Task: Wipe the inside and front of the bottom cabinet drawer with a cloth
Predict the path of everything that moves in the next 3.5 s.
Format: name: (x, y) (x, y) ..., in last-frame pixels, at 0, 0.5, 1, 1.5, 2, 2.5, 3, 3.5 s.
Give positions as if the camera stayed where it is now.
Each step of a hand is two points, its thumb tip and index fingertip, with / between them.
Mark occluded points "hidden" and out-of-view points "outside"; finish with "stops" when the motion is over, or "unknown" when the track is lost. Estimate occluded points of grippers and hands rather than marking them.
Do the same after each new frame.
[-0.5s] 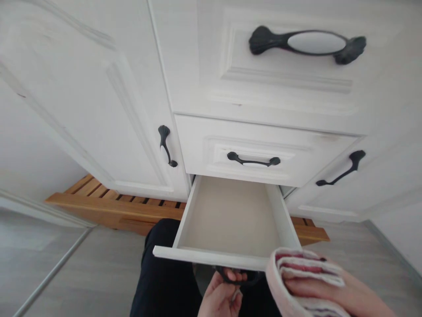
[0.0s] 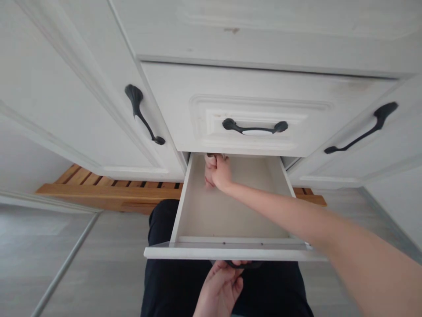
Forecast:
pink folded cloth: (212, 168) (194, 174) (202, 183) (211, 161) (260, 166) (281, 213) (252, 164) (201, 176)
left hand: (236, 269)/(235, 265) (229, 266)/(234, 264) (231, 270)/(234, 268) (229, 267)/(234, 268) (228, 264)/(234, 267) (229, 267)/(234, 267) (231, 267)/(234, 266) (229, 263)/(229, 265)
right hand: (213, 167)/(209, 159) (192, 179)/(186, 174) (196, 197)/(191, 199) (217, 162)/(213, 169) (262, 170)/(263, 173) (276, 202)/(277, 207) (245, 163)/(242, 161) (199, 174)/(197, 167)

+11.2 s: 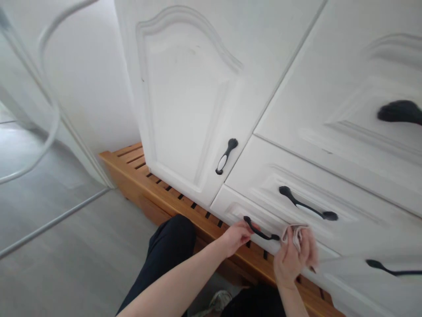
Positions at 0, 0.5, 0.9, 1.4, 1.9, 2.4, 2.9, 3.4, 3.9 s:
pink folded cloth: (298, 241) (237, 194) (223, 196) (274, 228) (295, 279) (234, 203) (223, 216) (261, 247) (345, 297)
right hand: (287, 240)/(289, 228) (218, 200)/(214, 197) (209, 207)/(202, 204) (267, 239)/(252, 234) (305, 278)/(286, 261) (220, 210)/(214, 203) (213, 228)/(208, 226) (263, 253)/(246, 238) (345, 300)/(332, 287)

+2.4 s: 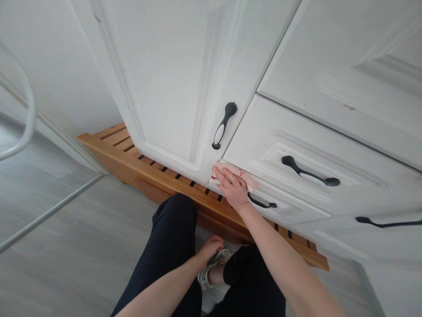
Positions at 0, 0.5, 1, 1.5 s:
pink folded cloth: (233, 177) (223, 191) (259, 215) (331, 246)
right hand: (219, 185)/(212, 179) (213, 202)/(208, 200) (261, 219)/(245, 208) (331, 248)/(320, 239)

